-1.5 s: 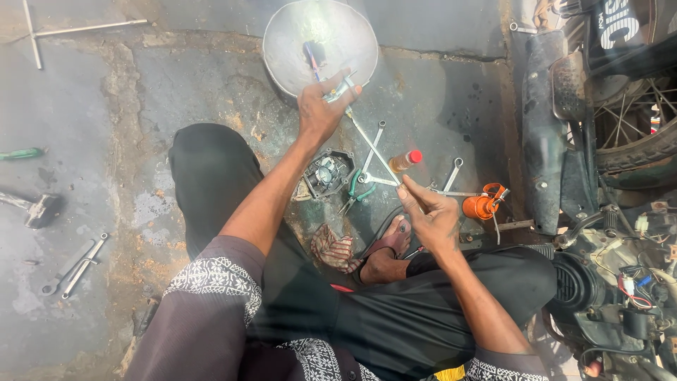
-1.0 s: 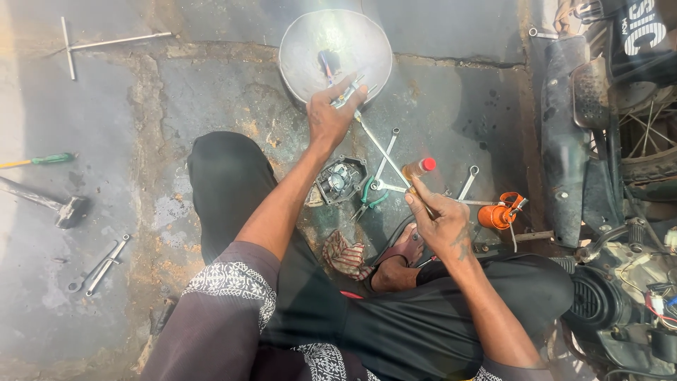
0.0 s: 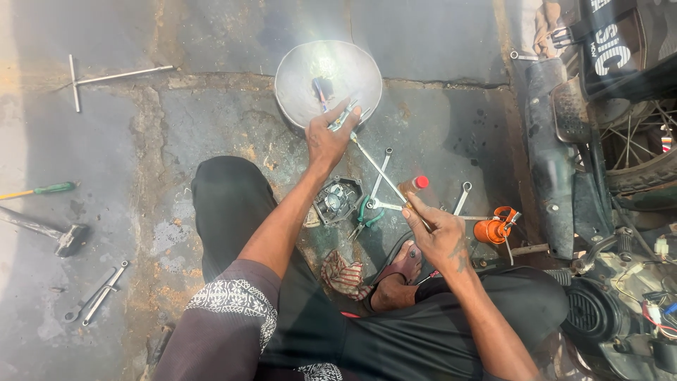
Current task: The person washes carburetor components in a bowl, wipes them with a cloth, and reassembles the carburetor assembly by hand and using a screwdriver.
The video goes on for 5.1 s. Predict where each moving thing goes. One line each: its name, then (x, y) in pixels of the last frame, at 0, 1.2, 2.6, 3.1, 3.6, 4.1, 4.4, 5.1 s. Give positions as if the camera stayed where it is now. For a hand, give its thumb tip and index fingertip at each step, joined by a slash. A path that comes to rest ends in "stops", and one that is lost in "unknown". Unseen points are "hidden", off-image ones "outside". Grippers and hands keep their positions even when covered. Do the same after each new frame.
silver carburetor body: (344, 117) (345, 125) (310, 137) (323, 141) (338, 124) (327, 117) (332, 118) (335, 118)
long screwdriver with orange handle: (391, 184) (394, 176) (376, 207) stops
small bottle with red cap: (414, 185) (414, 185) (426, 165) (411, 148) (397, 148) stops
left hand: (358, 113)/(347, 99) (346, 107)/(349, 105) (334, 142)/(316, 127) (346, 146)/(322, 131) (361, 124)/(339, 113) (350, 111)/(328, 105) (356, 114)/(332, 106) (359, 115)/(339, 106)
right hand: (405, 212)/(411, 191) (414, 206)/(413, 192) (423, 172)/(431, 193) (405, 172)/(424, 172) (386, 185)/(394, 183) (350, 198)/(355, 186) (352, 190)/(357, 180) (379, 166)/(366, 166)

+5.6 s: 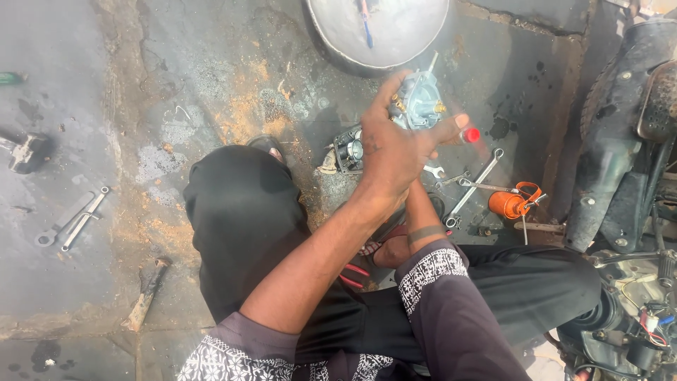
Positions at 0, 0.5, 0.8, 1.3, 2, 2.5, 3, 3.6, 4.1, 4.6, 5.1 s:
silver carburetor body: (417, 102) (415, 102) (418, 109) (420, 103) (419, 101) (419, 100) (416, 114) (417, 120) (418, 118) (431, 114) (450, 111)
left hand: (465, 121)/(423, 73) (466, 123)/(417, 77) (467, 129)/(419, 83) (466, 121)/(421, 74) (463, 121)/(415, 75) (465, 124)/(413, 73) (461, 133)/(413, 87) (461, 146)/(420, 95) (461, 146)/(425, 94) (478, 141)/(447, 92) (498, 138)/(467, 83)
right hand: (421, 135)/(402, 115) (416, 133)/(395, 113) (416, 132)/(393, 112) (421, 135)/(398, 115) (427, 135)/(400, 114) (426, 133)/(398, 111) (432, 122)/(397, 99) (385, 133)/(368, 127) (392, 139)/(384, 146) (395, 141)/(387, 145) (359, 133)/(365, 132)

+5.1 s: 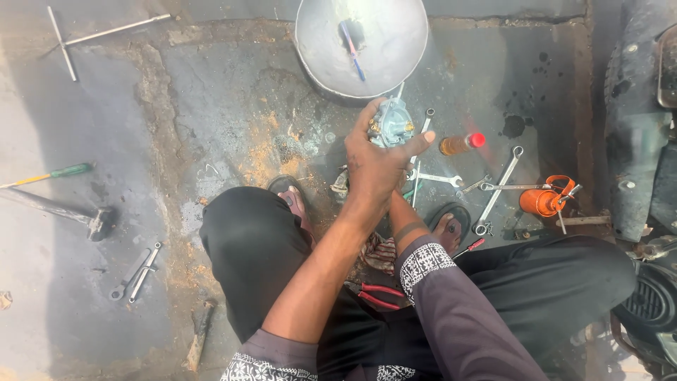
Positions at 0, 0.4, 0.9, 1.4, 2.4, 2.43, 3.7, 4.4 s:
silver carburetor body: (391, 125) (412, 140) (431, 280) (452, 310) (391, 315) stops
white plastic carburetor float: hidden hidden (627, 101) (611, 186) (425, 189) (422, 187) hidden hidden
left hand: (429, 137)/(397, 100) (441, 175)/(421, 118) (460, 338)/(448, 277) (441, 352)/(464, 294) (440, 206)/(445, 170) (433, 201)/(439, 168) (476, 204)/(482, 196) (496, 211)/(498, 197)
right hand: (356, 162)/(363, 161) (376, 131)/(381, 131) (630, 117)/(615, 107) (622, 198)/(609, 192) (529, 155)/(474, 153) (535, 151)/(475, 146) (576, 193)/(513, 122) (536, 151)/(479, 128)

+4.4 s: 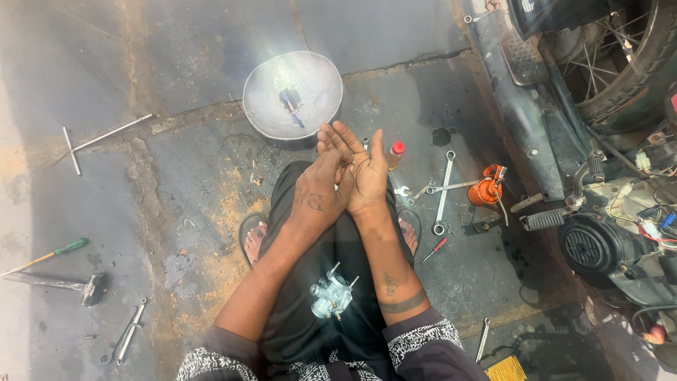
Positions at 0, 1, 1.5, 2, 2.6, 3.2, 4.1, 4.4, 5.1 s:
white plastic carburetor float: hidden hidden (308, 181) (332, 186) (322, 185) (301, 171) (314, 162) (316, 156) (322, 158)
tiny metal float needle: hidden (322, 152) (340, 140) (361, 137) (346, 137) (307, 165) hidden hidden hidden
left hand: (351, 169)/(347, 159) (318, 153)/(316, 146) (301, 142)/(309, 146) (331, 213)/(339, 178) (325, 198)/(327, 174) (284, 164)/(310, 170) (297, 157)/(313, 167) (316, 175)/(312, 174) (322, 172)/(325, 149)
right hand: (383, 133)/(336, 126) (335, 149)/(329, 155) (347, 142)/(339, 144) (367, 138)/(358, 139) (352, 141)/(346, 139) (310, 171)/(312, 163) (321, 162)/(323, 159) (326, 161)/(325, 158) (329, 160)/(327, 157)

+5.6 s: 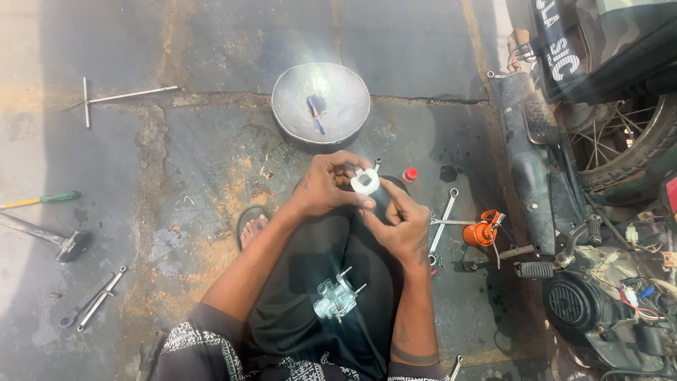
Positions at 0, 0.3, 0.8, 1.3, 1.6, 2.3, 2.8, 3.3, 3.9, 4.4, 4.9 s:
white plastic carburetor float: (365, 181) (368, 198) (335, 187) (327, 187) (328, 190) (330, 200) (335, 195) (337, 193) (341, 195) stops
tiny metal float needle: hidden hidden hidden hidden hidden (367, 219) (371, 219) (351, 202) hidden hidden hidden
left hand: (369, 203)/(370, 169) (373, 217)/(373, 187) (335, 199)/(341, 179) (328, 198)/(335, 178) (329, 201)/(335, 180) (333, 211)/(338, 191) (330, 204)/(342, 183) (328, 198)/(344, 183) (332, 200)/(339, 182) stops
right hand: (364, 208)/(382, 179) (365, 226)/(387, 191) (360, 223)/(366, 211) (330, 240)/(334, 228) (337, 233)/(343, 234) (366, 222)/(372, 221) (372, 222)/(379, 215) (354, 206)/(359, 203) (345, 200)/(351, 197) (347, 202)/(353, 200) (350, 213)/(363, 199)

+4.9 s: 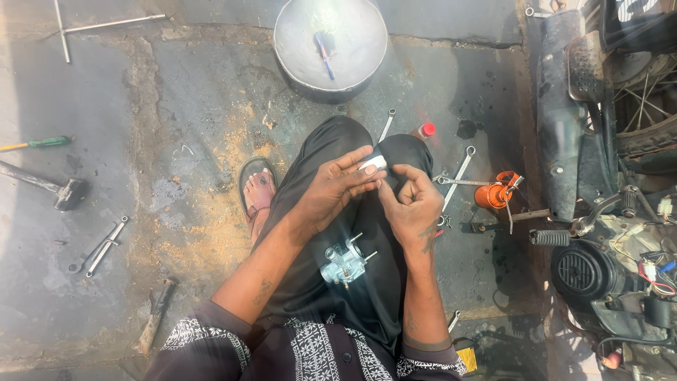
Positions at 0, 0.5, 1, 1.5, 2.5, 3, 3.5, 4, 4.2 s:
silver carburetor body: (344, 262) (344, 262) (344, 262) (349, 272) (399, 157) (420, 166) (418, 157) (416, 160) (416, 163)
white plastic carburetor float: (372, 164) (373, 179) (387, 189) (402, 226) (465, 186) (461, 164) (445, 158) (433, 158) (430, 162)
left hand: (366, 170)/(371, 148) (376, 196)/(370, 156) (371, 211)/(363, 168) (340, 303)/(342, 243) (417, 192)/(406, 133) (421, 191)/(432, 149) (416, 161)/(425, 140) (401, 146)/(421, 142) (403, 149)/(422, 145)
right hand: (381, 182)/(397, 167) (364, 195)/(394, 173) (375, 201)/(404, 181) (390, 237)/(416, 214) (449, 202)/(475, 169) (459, 185)/(462, 152) (435, 177)/(454, 146) (421, 180)/(445, 145) (419, 182)/(443, 148)

